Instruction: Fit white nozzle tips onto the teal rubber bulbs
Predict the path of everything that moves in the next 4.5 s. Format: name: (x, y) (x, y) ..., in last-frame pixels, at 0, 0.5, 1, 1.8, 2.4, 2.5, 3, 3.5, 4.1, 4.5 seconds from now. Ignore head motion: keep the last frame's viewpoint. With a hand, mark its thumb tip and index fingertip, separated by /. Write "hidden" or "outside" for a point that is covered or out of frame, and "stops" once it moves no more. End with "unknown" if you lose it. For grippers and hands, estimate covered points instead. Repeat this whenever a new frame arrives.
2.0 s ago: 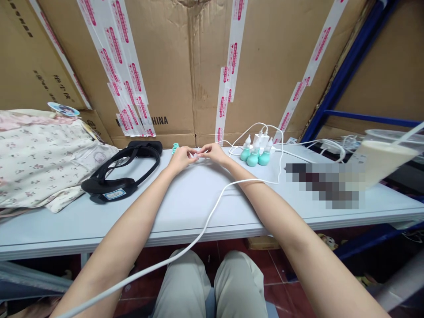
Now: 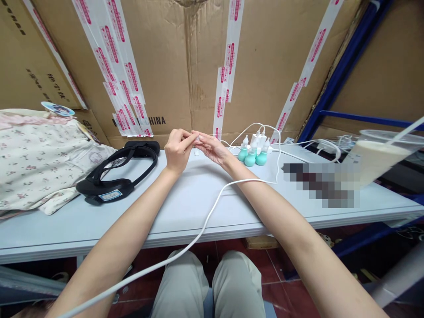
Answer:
left hand: (197, 138)/(198, 134) (199, 136)/(202, 134) (201, 136)/(199, 131) (198, 134)/(193, 127) (193, 136)/(192, 133) (193, 136)/(192, 132) (194, 140)/(189, 133) (195, 140)/(192, 139) stops

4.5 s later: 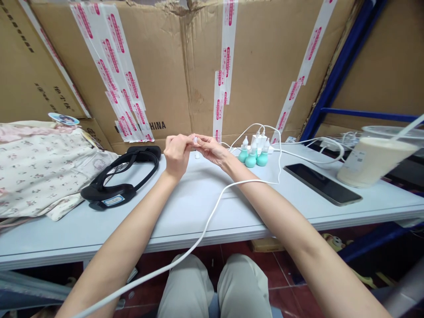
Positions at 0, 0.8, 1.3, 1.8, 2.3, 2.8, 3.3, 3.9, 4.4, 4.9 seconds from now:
white nozzle tip: (196, 140) (194, 139) (198, 142) (193, 142) hidden hidden hidden hidden hidden (227, 159)
left hand: (193, 141)/(193, 145) (192, 140)/(190, 145) (196, 146)/(197, 150) (193, 142)/(187, 136) (156, 137)/(156, 138) (166, 144)/(167, 139) (164, 146)/(166, 140) (165, 146)/(169, 142) stops
right hand: (193, 140)/(191, 138) (193, 139)/(191, 136) (195, 142)/(194, 140) (195, 141)/(193, 140) (211, 162)/(210, 159) (219, 155)/(214, 153) (220, 155)/(207, 146) (214, 157)/(203, 153) (192, 156)/(188, 153) (183, 156)/(182, 154)

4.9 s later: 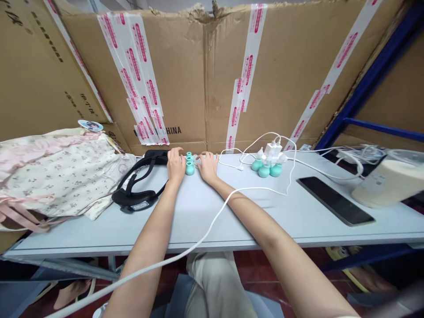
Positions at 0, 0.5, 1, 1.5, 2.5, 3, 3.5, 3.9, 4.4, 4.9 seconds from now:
clear plastic nozzle collar: hidden (197, 155) (190, 150) (191, 152) (216, 171) (215, 171) (216, 172) (216, 172) (216, 173) (206, 162)
left hand: (181, 157)/(184, 152) (199, 160)/(198, 152) (189, 152)/(189, 148) (189, 151)/(189, 148) (219, 174)/(218, 171) (220, 174)/(218, 171) (218, 173)/(218, 172) (220, 173)/(219, 171) (219, 169)/(219, 173) (208, 157)/(211, 159)
right hand: (197, 163)/(196, 160) (197, 150)/(197, 151) (204, 164)/(202, 165) (205, 162)/(204, 163) (220, 171)/(218, 171) (218, 173)/(217, 172) (217, 174)/(216, 173) (216, 175)/(215, 171) (218, 173)/(216, 171) (236, 157)/(234, 155)

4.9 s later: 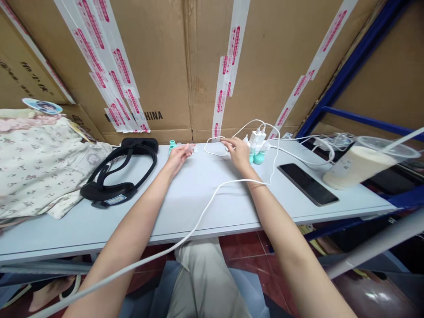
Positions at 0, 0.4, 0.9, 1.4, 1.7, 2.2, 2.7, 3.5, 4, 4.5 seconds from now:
teal bulb with white nozzle: (251, 158) (251, 158) (248, 160) (266, 176) (266, 176) (266, 176) (260, 166) (251, 153) (251, 158) (249, 160)
white nozzle tip: (226, 157) (224, 157) (222, 156) (219, 155) (212, 158) (211, 163) (250, 183) hidden hidden hidden
clear plastic nozzle collar: (189, 149) (194, 154) (196, 153) (197, 156) (194, 154) (190, 153) (197, 157) (197, 156) stops
left hand: (191, 145)/(195, 146) (193, 149)/(199, 151) (197, 151)/(200, 153) (199, 153)/(202, 155) (198, 151)/(200, 153) (194, 148)/(196, 149) (202, 155)/(203, 155) (201, 152)/(202, 154) (200, 152)/(201, 154) (200, 154)/(198, 149)
right hand: (221, 144)/(219, 142) (224, 158)/(222, 157) (225, 157)/(221, 157) (219, 156)/(215, 155) (216, 158)/(210, 156) (211, 165)/(207, 163) (258, 187)/(249, 184) (253, 146)/(251, 142) (251, 148)/(255, 141) (221, 146)/(210, 133)

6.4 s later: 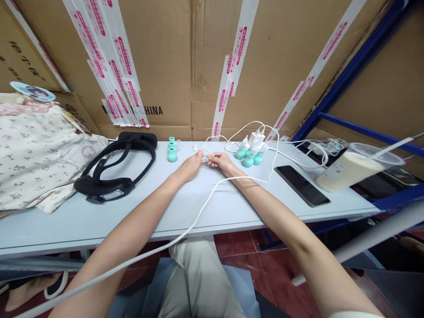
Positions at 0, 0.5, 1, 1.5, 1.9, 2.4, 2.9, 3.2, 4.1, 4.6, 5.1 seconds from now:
teal rubber bulb: (172, 155) (172, 155) (172, 155) (172, 155) (172, 155) (172, 155) (172, 155) (172, 155) (187, 160) (201, 157) (198, 156)
white nozzle tip: (207, 159) (207, 161) (208, 151) (215, 153) (215, 157) (211, 153) (211, 152) (211, 151) (205, 160) (215, 150) (213, 151)
clear plastic nozzle collar: (204, 159) (205, 161) (204, 152) (212, 153) (212, 158) (208, 154) (207, 152) (205, 152) (202, 161) (211, 153) (209, 153)
left hand: (204, 163)/(203, 160) (204, 165)/(205, 164) (204, 157)/(205, 155) (210, 157)/(209, 157) (208, 162)/(211, 160) (211, 155)/(208, 153) (207, 156)/(206, 152) (206, 157)/(202, 146) (185, 161)/(191, 159) (204, 159)/(204, 156) (206, 156)/(204, 153)
right hand: (206, 155)/(210, 159) (205, 159)/(210, 163) (209, 151)/(209, 152) (213, 154)/(220, 155) (211, 159)/(219, 160) (213, 152)/(212, 152) (209, 153)/(210, 151) (212, 151)/(213, 149) (206, 162)/(202, 160) (211, 152)/(212, 146) (211, 152)/(210, 148)

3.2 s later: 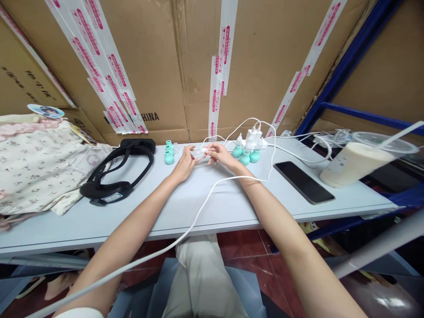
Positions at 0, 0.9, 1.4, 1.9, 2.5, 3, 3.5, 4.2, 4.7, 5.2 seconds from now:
teal rubber bulb: (169, 158) (183, 162) (196, 159) (192, 158) (196, 163) (197, 163) (197, 164) (199, 166) (196, 159) (200, 153)
white nozzle tip: (203, 152) (199, 161) (207, 151) (205, 152) (206, 159) (204, 163) (205, 165) (205, 160) (206, 156) (201, 136)
clear plastic nozzle collar: (198, 154) (196, 162) (203, 154) (201, 154) (203, 161) (202, 163) (203, 165) (204, 167) (202, 157) (200, 142)
left hand: (200, 158)/(196, 148) (180, 163)/(187, 161) (198, 160)/(199, 157) (199, 157)/(199, 154) (201, 164)/(199, 161) (202, 169)/(199, 163) (204, 171)/(201, 163) (206, 172)/(201, 166) (202, 161)/(199, 157) (194, 147)/(204, 144)
right hand: (204, 151)/(206, 150) (200, 163)/(196, 161) (202, 153)/(205, 148) (202, 153)/(203, 149) (203, 162)/(204, 165) (201, 166)/(204, 170) (202, 167)/(206, 172) (202, 166)/(204, 171) (202, 156)/(203, 149) (194, 160)/(196, 151)

